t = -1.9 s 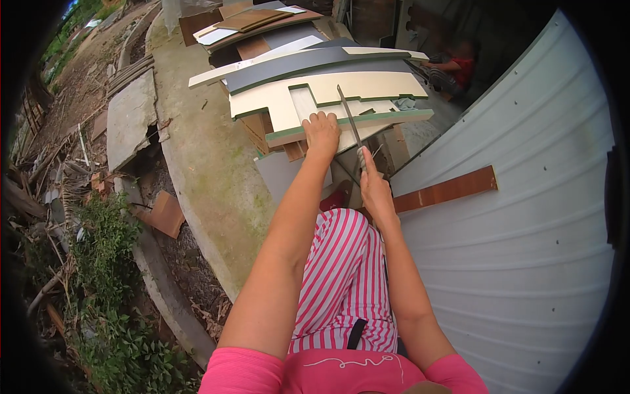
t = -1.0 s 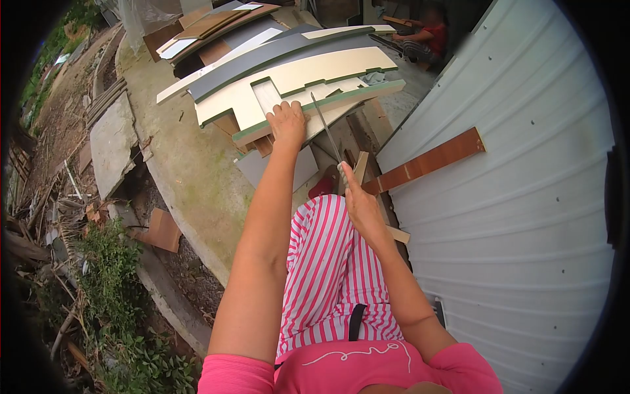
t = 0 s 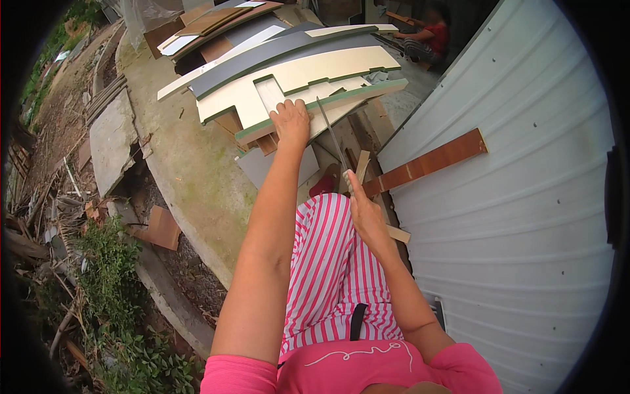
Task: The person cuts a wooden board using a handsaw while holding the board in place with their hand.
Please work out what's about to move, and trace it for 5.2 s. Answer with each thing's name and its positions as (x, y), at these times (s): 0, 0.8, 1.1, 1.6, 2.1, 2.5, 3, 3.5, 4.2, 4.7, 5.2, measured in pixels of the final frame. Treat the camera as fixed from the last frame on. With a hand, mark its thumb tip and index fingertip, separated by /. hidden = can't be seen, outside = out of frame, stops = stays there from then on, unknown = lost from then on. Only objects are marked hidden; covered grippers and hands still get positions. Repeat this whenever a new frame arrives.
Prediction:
narrow-bladed handsaw: (336, 144) (320, 103) (330, 129) (328, 124) (315, 93) (332, 134) (313, 90) (333, 136) (314, 90) (332, 129) (311, 87)
right hand: (353, 196)/(354, 167) (335, 146)/(335, 118) (349, 180)/(350, 150) (345, 174)/(345, 146) (331, 138)/(331, 112) (349, 185)/(350, 158) (328, 129)/(328, 105) (349, 187)/(351, 159) (327, 129)/(326, 106) (348, 179)/(348, 151) (326, 125)/(323, 102)

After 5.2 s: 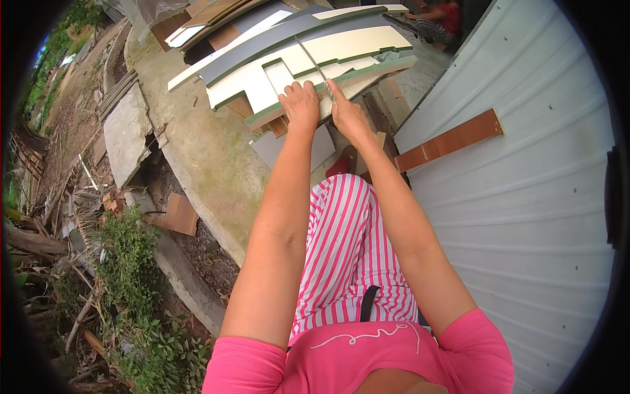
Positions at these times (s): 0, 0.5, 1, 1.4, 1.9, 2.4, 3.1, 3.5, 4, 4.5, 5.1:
narrow-bladed handsaw: (318, 68) (337, 104) (319, 71) (340, 110) (318, 68) (338, 108) (321, 73) (339, 102) (320, 71) (335, 97) (328, 86)
right hand: (335, 105)/(332, 82) (357, 149)/(355, 121) (337, 111)/(336, 85) (360, 159)/(359, 130) (335, 103)/(332, 81) (357, 157)/(356, 127) (341, 115)/(338, 91) (362, 150)/(359, 122) (338, 110)/(335, 86) (354, 145)/(352, 117) (348, 134)/(348, 107)

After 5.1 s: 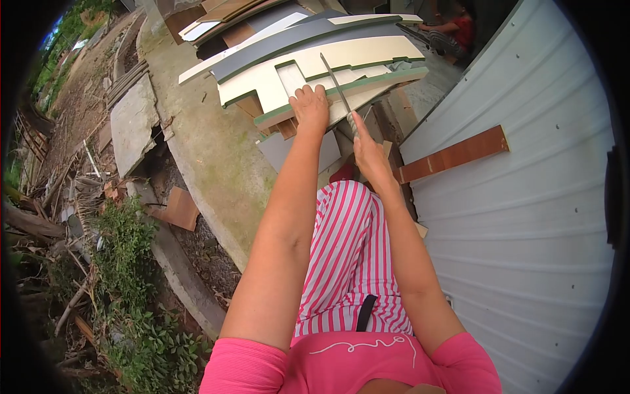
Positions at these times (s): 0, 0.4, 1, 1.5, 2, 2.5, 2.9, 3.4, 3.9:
narrow-bladed handsaw: (341, 92) (351, 113) (340, 92) (349, 108) (335, 82) (353, 109) (334, 78) (352, 113) (334, 77)
right hand: (357, 141)/(358, 115) (369, 162)/(370, 134) (357, 138)/(357, 111) (366, 158)/(367, 131) (352, 126)/(352, 101) (371, 157)/(373, 131) (350, 122)/(350, 98) (369, 163)/(371, 136) (349, 115)/(346, 93)

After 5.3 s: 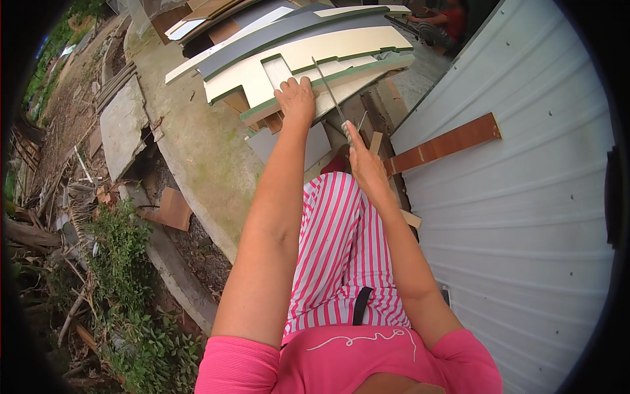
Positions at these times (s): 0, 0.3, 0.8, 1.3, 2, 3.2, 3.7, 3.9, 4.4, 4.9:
narrow-bladed handsaw: (334, 99) (335, 102) (327, 86) (338, 107) (338, 111) (332, 100) (322, 78) (318, 71) (337, 113) (321, 77)
right hand: (353, 150)/(353, 122) (354, 151)/(354, 122) (345, 133)/(344, 106) (357, 156)/(358, 127) (357, 163)/(357, 135) (350, 150)/(350, 122) (341, 121)/(339, 95) (334, 112)/(333, 89) (357, 166)/(357, 138) (338, 121)/(337, 95)

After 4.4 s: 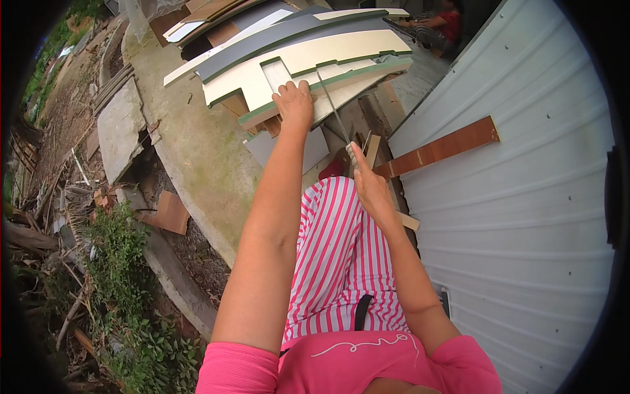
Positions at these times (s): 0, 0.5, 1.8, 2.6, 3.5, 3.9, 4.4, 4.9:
narrow-bladed handsaw: (338, 117) (322, 81) (323, 85) (321, 82) (334, 111) (316, 77) (339, 123) (313, 74)
right hand: (358, 170)/(358, 142) (338, 125)/(337, 99) (339, 131)/(340, 104) (339, 124)/(337, 99) (353, 161)/(353, 133) (335, 118)/(333, 94) (358, 176)/(360, 147) (331, 110)/(329, 86)

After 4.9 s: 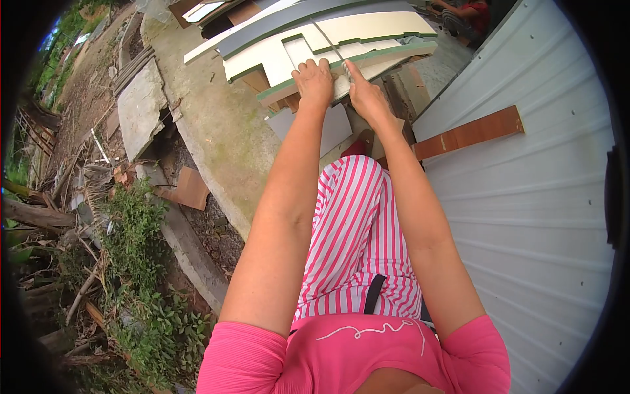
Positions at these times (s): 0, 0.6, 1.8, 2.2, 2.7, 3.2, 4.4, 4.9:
narrow-bladed handsaw: (335, 49) (361, 98) (363, 96) (330, 47) (360, 103) (338, 58) (335, 52) (361, 104)
right hand: (353, 86)/(351, 62) (380, 156)/(382, 126) (384, 147)/(385, 117) (351, 81)/(345, 61) (378, 158)/(380, 129) (359, 97)/(355, 73) (353, 84)/(348, 62) (379, 154)/(379, 125)

